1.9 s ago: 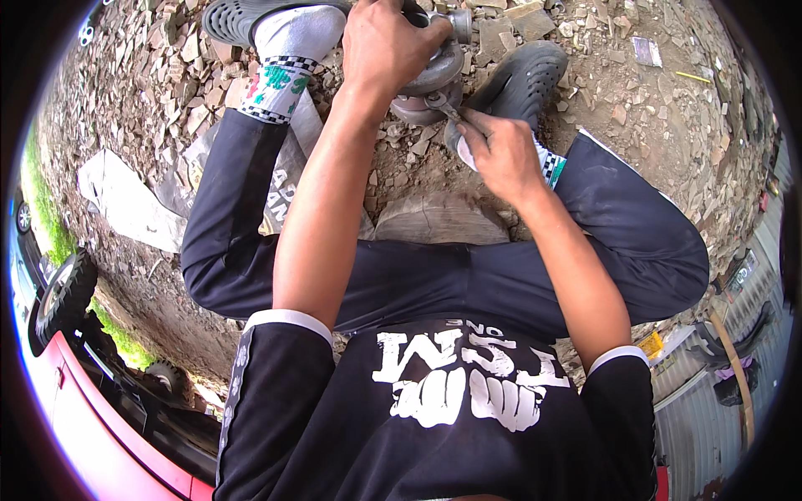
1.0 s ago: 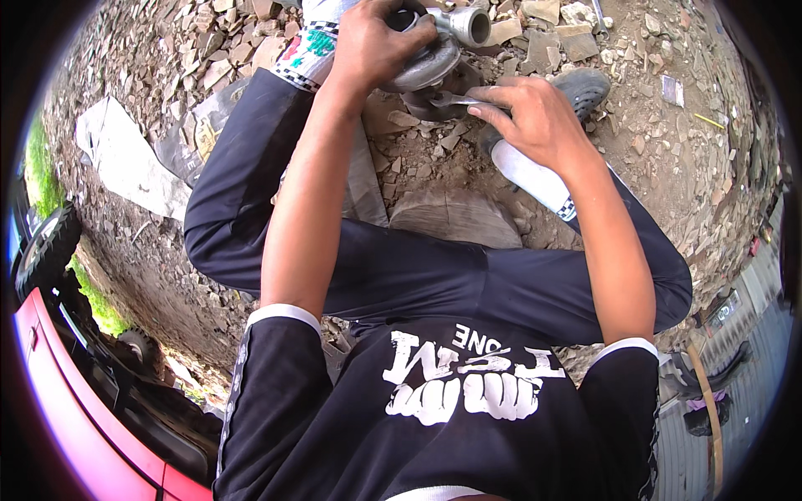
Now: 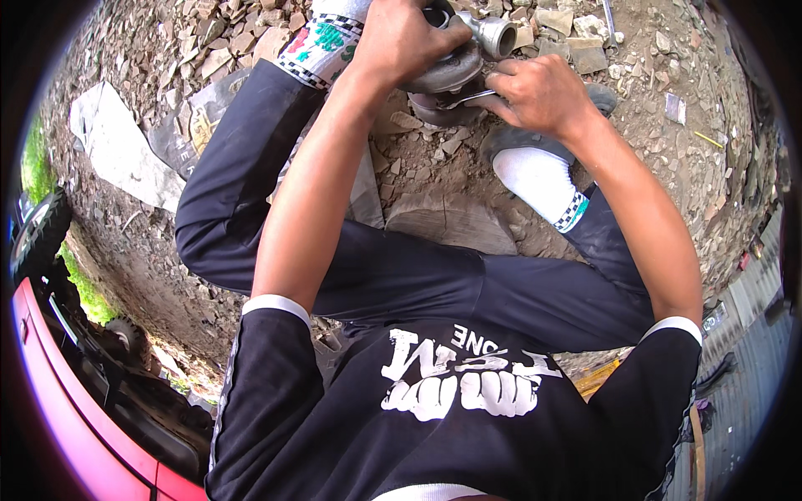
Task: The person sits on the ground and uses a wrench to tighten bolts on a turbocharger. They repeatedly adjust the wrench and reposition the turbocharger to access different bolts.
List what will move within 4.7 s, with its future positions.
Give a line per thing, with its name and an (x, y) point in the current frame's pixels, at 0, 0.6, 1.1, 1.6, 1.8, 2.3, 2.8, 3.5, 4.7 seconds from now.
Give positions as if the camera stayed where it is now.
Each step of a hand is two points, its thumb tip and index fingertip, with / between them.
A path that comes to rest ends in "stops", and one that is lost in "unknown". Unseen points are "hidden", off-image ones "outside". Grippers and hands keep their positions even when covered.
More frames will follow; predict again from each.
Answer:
metal turbocharger: (451, 65) (463, 68) (476, 73) (481, 70) stops
open-end wrench: (476, 96) (487, 102) (481, 121) (486, 113) (486, 113) (499, 127) (491, 134) (485, 137) (495, 129)
left hand: (460, 26)/(437, 8) (478, 22)/(451, 7) (493, 25)/(460, 7) stops
right hand: (483, 101)/(504, 88) (490, 113)/(510, 105) (500, 139)/(506, 138) (520, 122)/(521, 123) (519, 120)/(520, 121) (517, 141)/(514, 125) (499, 154)/(500, 125) (494, 151)/(495, 122) (511, 140)/(505, 129)

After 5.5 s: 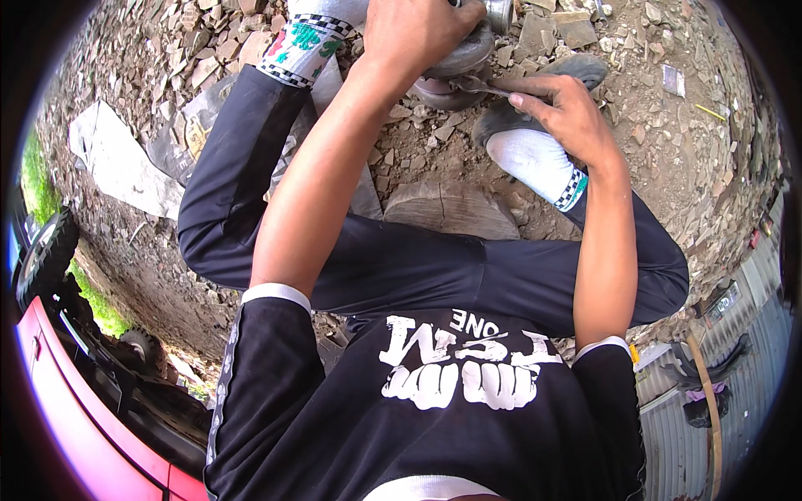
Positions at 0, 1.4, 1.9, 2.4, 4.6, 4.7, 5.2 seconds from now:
open-end wrench: (491, 90) (453, 120) (502, 126) (502, 95) (485, 89) stops
left hand: outside outside (480, 4)/outside (479, 2)/outside (459, 17)/outside (455, 18)/outside (455, 16)/(418, 2)
right hand: (514, 100)/(502, 81) (436, 134)/(442, 92) (504, 146)/(496, 118) (516, 97)/(508, 99) (449, 92)/(469, 99) (448, 91)/(468, 94) (451, 91)/(467, 88)

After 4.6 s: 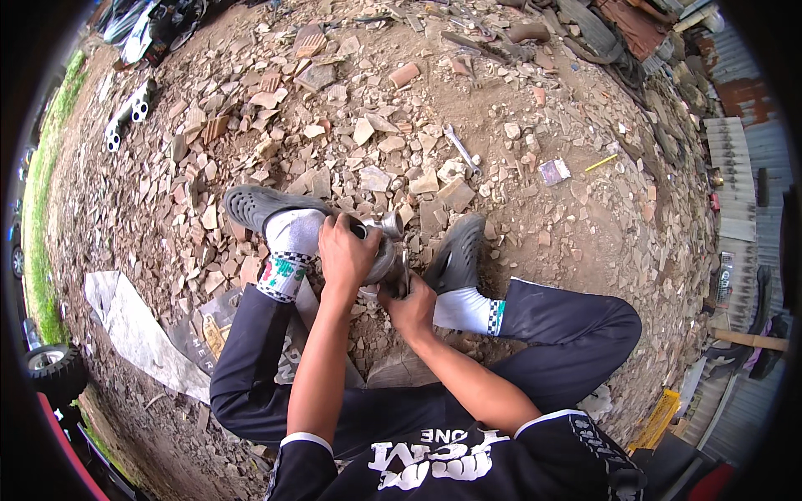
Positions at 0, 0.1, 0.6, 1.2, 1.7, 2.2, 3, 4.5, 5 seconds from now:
metal turbocharger: (382, 257) (381, 255) (380, 255) (380, 254) (379, 256) (384, 256) (383, 254) (382, 256) (364, 255)
left hand: (374, 231)/(345, 220) (372, 233)/(341, 220) (371, 232)/(347, 227) (374, 234)/(344, 223) (371, 233)/(342, 222) (375, 230)/(347, 221) (376, 229)/(347, 221) (374, 228)/(350, 224) (335, 273)/(325, 271)

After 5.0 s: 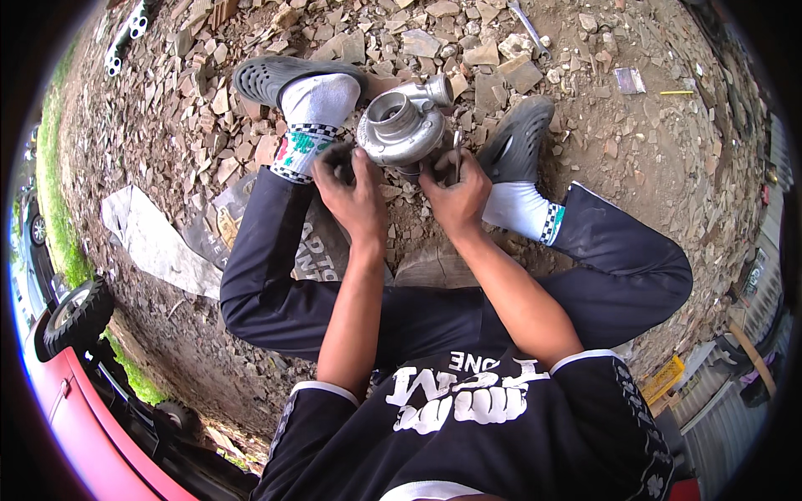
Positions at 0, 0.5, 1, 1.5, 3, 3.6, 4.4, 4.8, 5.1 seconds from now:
open-end wrench: (457, 155) (449, 159) (456, 148) (456, 147) (467, 135) stops
left hand: (366, 148)/(353, 145) (410, 173)/(404, 172) (419, 174)/(414, 164) (420, 176)/(416, 164) (423, 168)/(414, 163) stops
right hand: (426, 165)/(445, 169) (427, 167)/(434, 159) (429, 164)/(439, 155) (429, 163)/(440, 152) (430, 156)/(436, 147) (438, 147)/(437, 139) (431, 157)/(438, 144) stops

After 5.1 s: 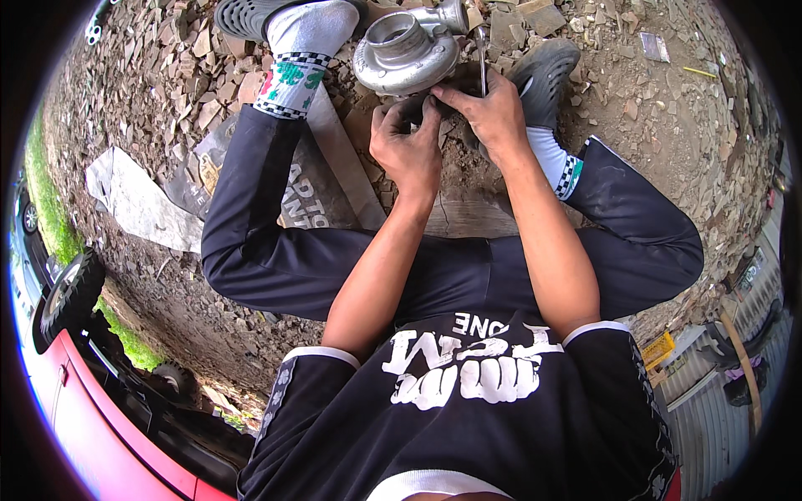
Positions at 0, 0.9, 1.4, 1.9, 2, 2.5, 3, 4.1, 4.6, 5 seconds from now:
open-end wrench: (484, 69) (482, 73) (486, 104) (464, 91) (460, 93) (466, 101) (482, 104) (464, 111) (477, 127) (481, 97)
left hand: (430, 101)/(414, 97) (436, 111)/(428, 93) (438, 118)/(427, 91) (433, 121)/(427, 93) (433, 121)/(428, 92) (429, 122)/(435, 94) (423, 121)/(427, 96) stops
right hand: (437, 91)/(446, 79) (440, 89)/(447, 83) (495, 112)/(487, 92) (480, 92)/(479, 79) (477, 90)/(477, 78) (475, 105)/(483, 106) (499, 116)/(494, 110) (478, 117)/(474, 109) (484, 140)/(479, 114) (497, 102)/(487, 90)

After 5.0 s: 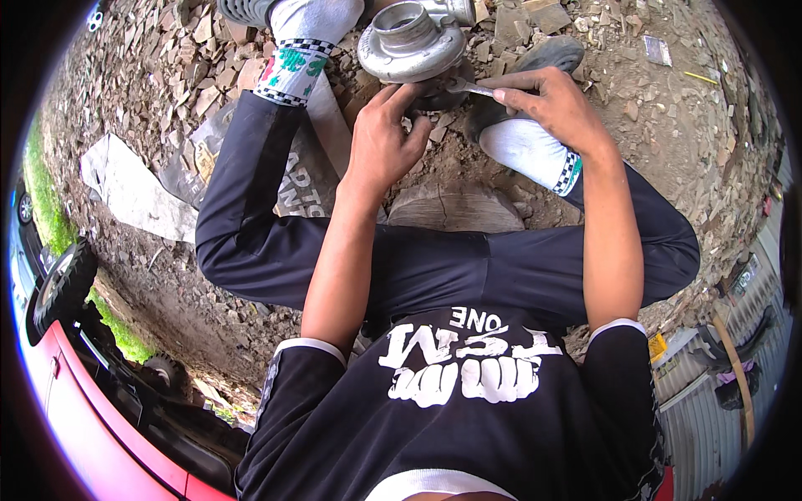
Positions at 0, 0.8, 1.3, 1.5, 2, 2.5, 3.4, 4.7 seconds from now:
metal turbocharger: (412, 46) (412, 48) (412, 47) (413, 46) (406, 51) (408, 52) (412, 54) (391, 62)
open-end wrench: (484, 90) (499, 67) (492, 64) (493, 61) (480, 58) (480, 58) (486, 62) (488, 67)
left hand: (422, 117)/(426, 84) (441, 89)/(423, 84) (438, 89)/(422, 86) (440, 89)/(424, 83) (427, 92)/(413, 90) (430, 92)/(418, 92) (433, 90)/(419, 86) (400, 98)/(398, 102)
right hand: (500, 96)/(490, 83) (451, 83)/(490, 101) (445, 81)/(483, 103) (446, 81)/(480, 100) (435, 88)/(475, 99) (439, 88)/(477, 98) (442, 86)/(472, 94) (447, 79)/(457, 73)

